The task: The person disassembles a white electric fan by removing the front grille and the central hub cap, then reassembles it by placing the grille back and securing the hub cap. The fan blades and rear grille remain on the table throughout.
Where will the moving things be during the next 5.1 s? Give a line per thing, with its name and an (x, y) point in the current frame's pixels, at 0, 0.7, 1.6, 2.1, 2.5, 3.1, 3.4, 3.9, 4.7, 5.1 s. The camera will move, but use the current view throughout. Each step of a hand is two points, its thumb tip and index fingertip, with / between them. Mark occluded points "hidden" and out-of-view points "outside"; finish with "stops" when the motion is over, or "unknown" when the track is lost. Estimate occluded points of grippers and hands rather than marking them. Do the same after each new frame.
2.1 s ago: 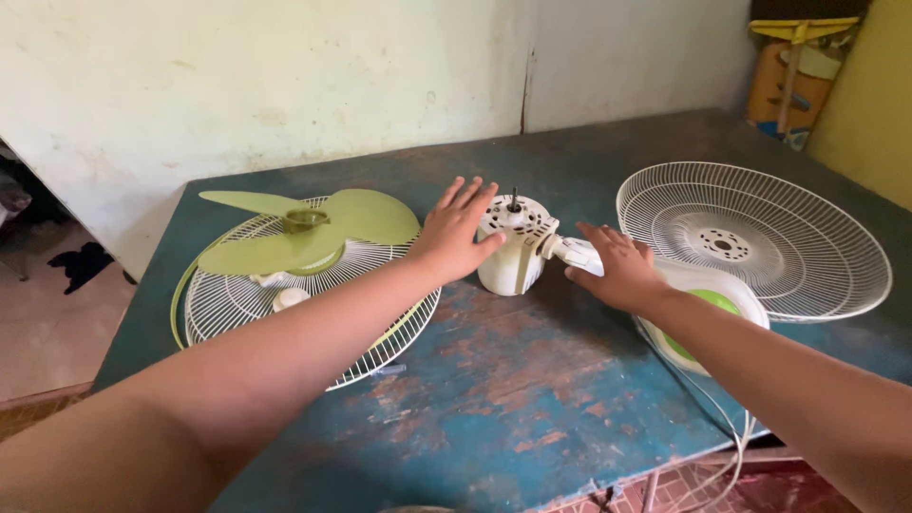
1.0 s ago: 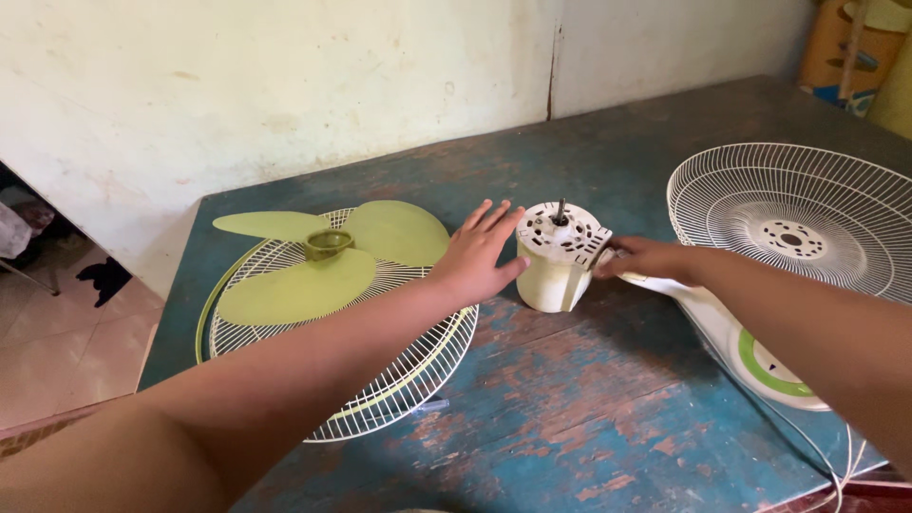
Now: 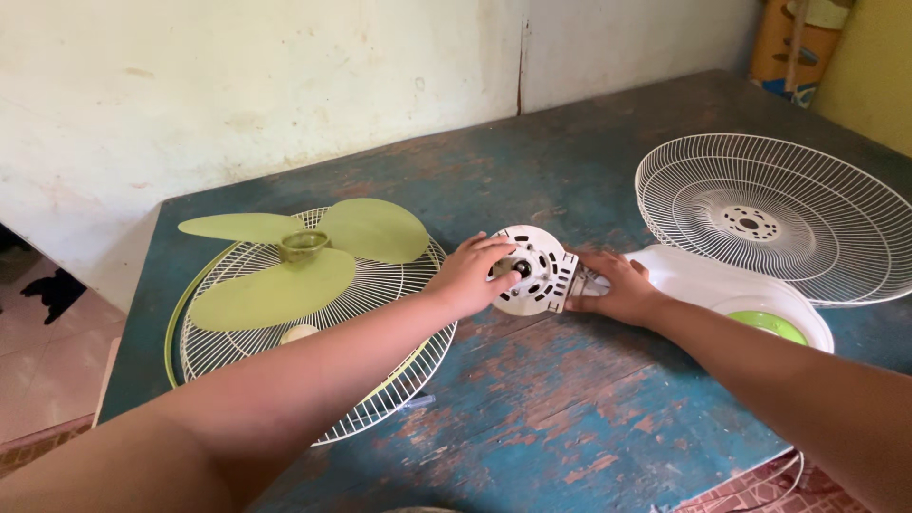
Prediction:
white fan motor body with base: (587, 284) (588, 290) (607, 284) (599, 277) (610, 286) (622, 289) (639, 290) stops
left hand: (516, 278)/(511, 246) (507, 274)/(497, 258) (517, 276)/(503, 260) (508, 279)/(495, 270) (519, 284)/(498, 273) (524, 283)/(508, 272) (511, 255)/(493, 240) (519, 229)/(496, 172) (522, 242)/(503, 174) (549, 233)/(534, 164)
right hand: (567, 309)/(566, 256) (599, 307)/(570, 250) (620, 306)/(605, 263) (623, 297)/(602, 278) (629, 303)/(604, 271) (628, 312)/(616, 252) (641, 293)/(614, 238) (627, 249)/(632, 182) (662, 284)/(680, 200) (707, 274)/(733, 193)

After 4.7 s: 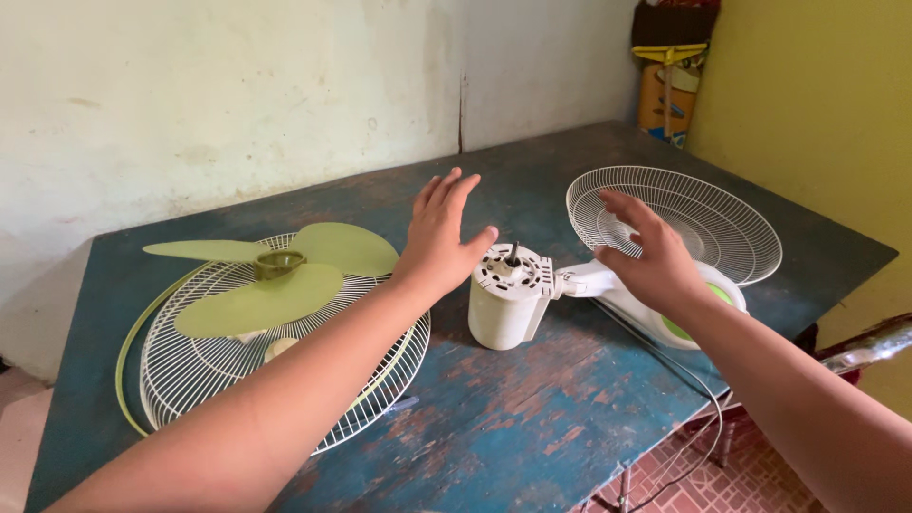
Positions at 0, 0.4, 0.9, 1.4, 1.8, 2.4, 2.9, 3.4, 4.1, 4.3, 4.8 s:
white rear wire grille: (675, 228) (675, 228) (675, 228) (675, 228) (675, 228) (649, 226) (643, 223) (636, 168) (576, 171) (554, 194) (530, 246)
left hand: (489, 231)/(472, 177) (510, 223)/(496, 168) (603, 197)/(598, 147) (642, 217)/(638, 177) (644, 241)/(640, 206) (645, 250)/(641, 218) (636, 251)/(631, 217) (620, 207)/(612, 174) (507, 157)/(485, 132) (486, 167)/(465, 136) (480, 214)/(481, 188)
right hand: (598, 252)/(603, 190) (627, 243)/(637, 183) (691, 219)/(699, 167) (714, 209)/(723, 186) (685, 249)/(717, 227) (708, 278)/(707, 281) (720, 269)/(718, 273) (730, 219)/(723, 220) (716, 207)/(706, 206) (710, 223)/(700, 225) (706, 267)/(692, 272)

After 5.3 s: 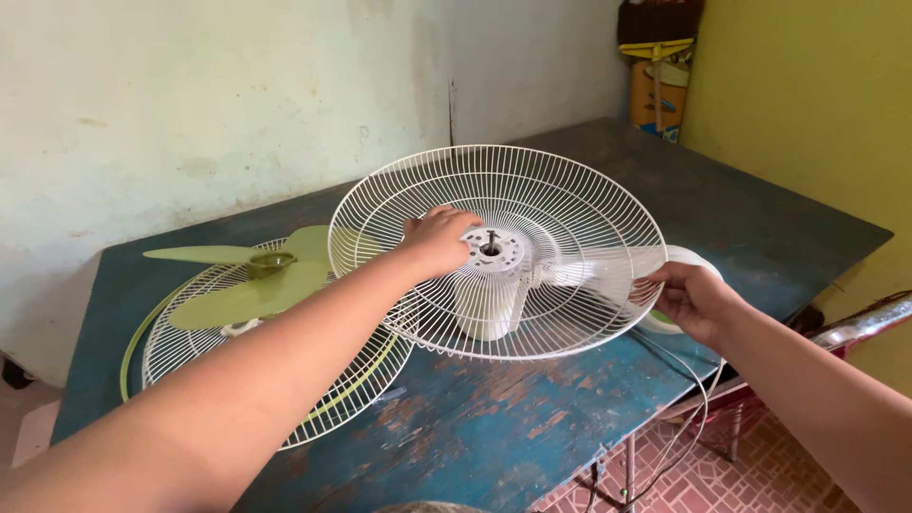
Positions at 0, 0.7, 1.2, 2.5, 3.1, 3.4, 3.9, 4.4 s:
left hand: (458, 251)/(478, 222) (482, 282)/(470, 248) (485, 290)/(471, 257) (475, 282)/(470, 256) (480, 292)/(474, 262) stops
right hand: (657, 275)/(645, 277) (644, 276)/(641, 279) (543, 271)/(538, 239) (635, 290)/(630, 306) (625, 307)/(622, 318) (631, 260)/(634, 278) (640, 259)/(647, 254) (639, 250)/(659, 229)

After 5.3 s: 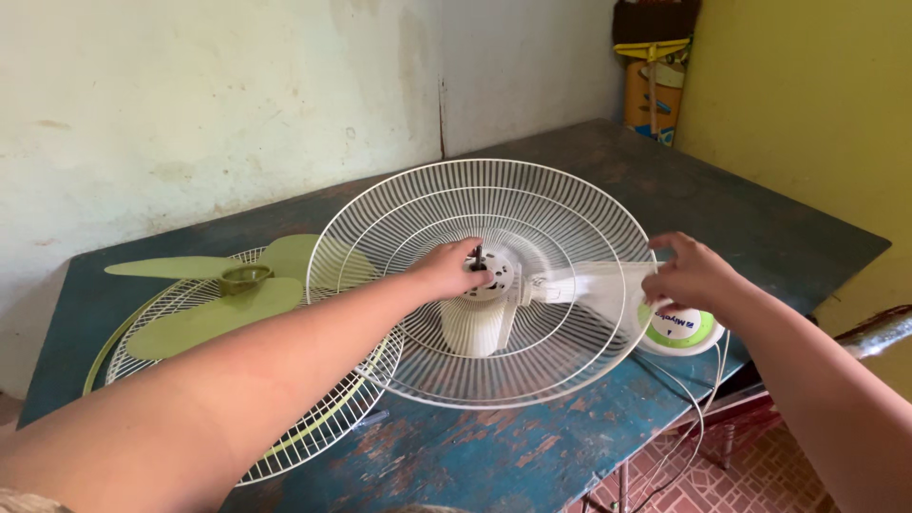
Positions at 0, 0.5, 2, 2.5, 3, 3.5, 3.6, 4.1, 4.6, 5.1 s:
left hand: (492, 279)/(478, 239) (478, 252)/(472, 254) (479, 251)/(474, 258) (477, 250)/(476, 257) (479, 252)/(478, 259) (481, 253)/(478, 258) (480, 252)/(478, 258) (478, 251)/(476, 257) (493, 296)/(467, 260) (477, 302)/(477, 271)
right hand: (649, 288)/(652, 249) (649, 283)/(651, 289) (649, 272)/(650, 271) (645, 276)/(649, 278) (643, 277)/(655, 282) (645, 280)/(657, 289) (654, 284)/(656, 283) (645, 282)/(661, 268) (646, 279)/(656, 269) (646, 306)/(664, 344)

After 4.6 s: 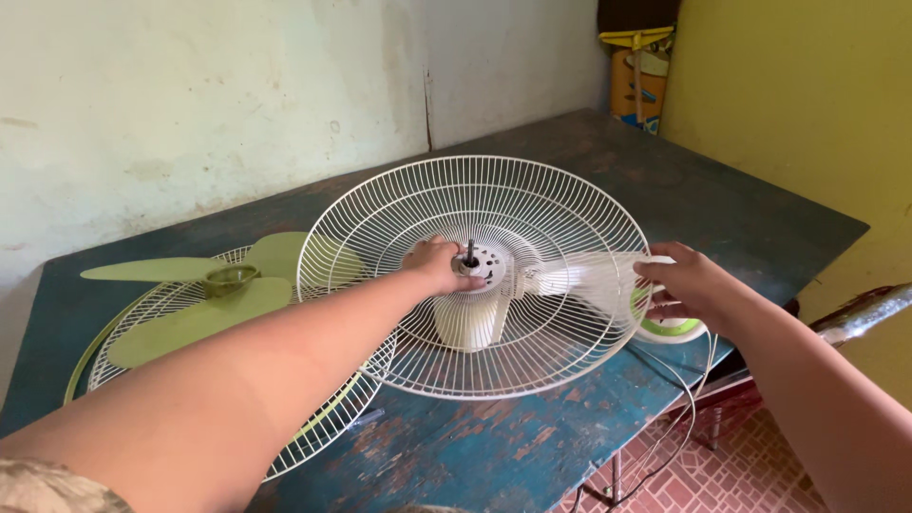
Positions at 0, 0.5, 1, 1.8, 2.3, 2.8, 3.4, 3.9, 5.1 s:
white rear wire grille: (473, 266) (473, 271) (474, 271) (473, 275) (470, 272) (473, 273) (478, 275) (486, 274) (494, 254)
left hand: (485, 290)/(458, 254) (469, 295)/(468, 265) (478, 295)/(475, 262) (468, 301)/(484, 263) (463, 296)/(453, 258) (474, 293)/(466, 260) (485, 293)/(466, 263) (493, 290)/(478, 259) (486, 296)/(460, 257)
right hand: (637, 268)/(645, 257) (637, 294)/(655, 331) (638, 297)/(649, 316) (645, 281)/(642, 281) (609, 265)/(617, 213) (481, 346)/(485, 262) (512, 336)/(489, 260) (513, 335)/(496, 259) (518, 320)/(520, 266)

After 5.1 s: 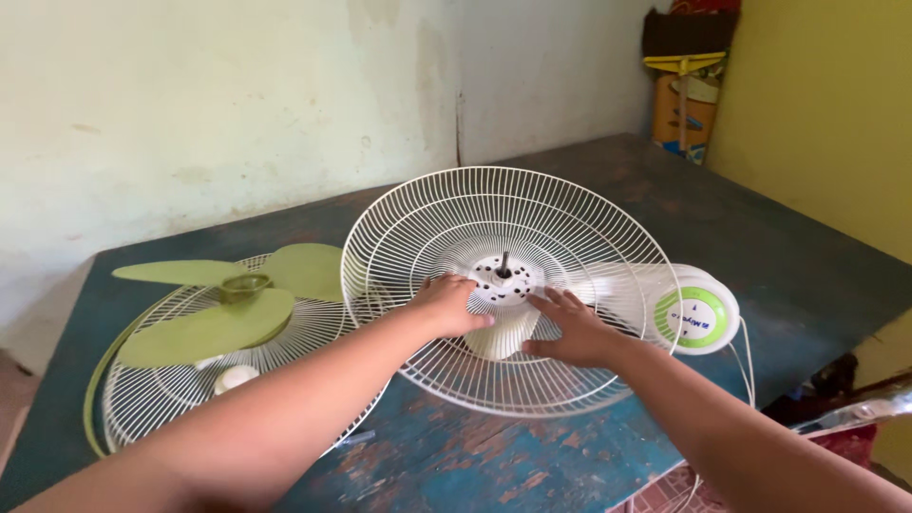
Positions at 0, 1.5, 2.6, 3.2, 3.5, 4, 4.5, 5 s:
green three-blade fan propeller: (244, 288) (244, 288) (244, 288) (244, 291) (237, 247) (203, 192) (142, 182) (129, 184)
white notched lock nut: (207, 362) (207, 362) (207, 362) (207, 362) (207, 362) (207, 362) (207, 362) (223, 321)
left hand: (492, 322)/(470, 279) (441, 311)/(419, 274) (130, 331)/(118, 293) (176, 353)/(168, 317) (146, 295)/(128, 286) (157, 277)/(168, 269) (115, 282)/(114, 273) (97, 292)/(97, 279)
right hand: (521, 350)/(529, 294) (552, 289)/(556, 245) (320, 313)/(334, 272) (292, 313)/(294, 318) (294, 281)/(292, 274) (261, 234)/(254, 230) (238, 345)/(231, 341) (248, 325)/(242, 315)

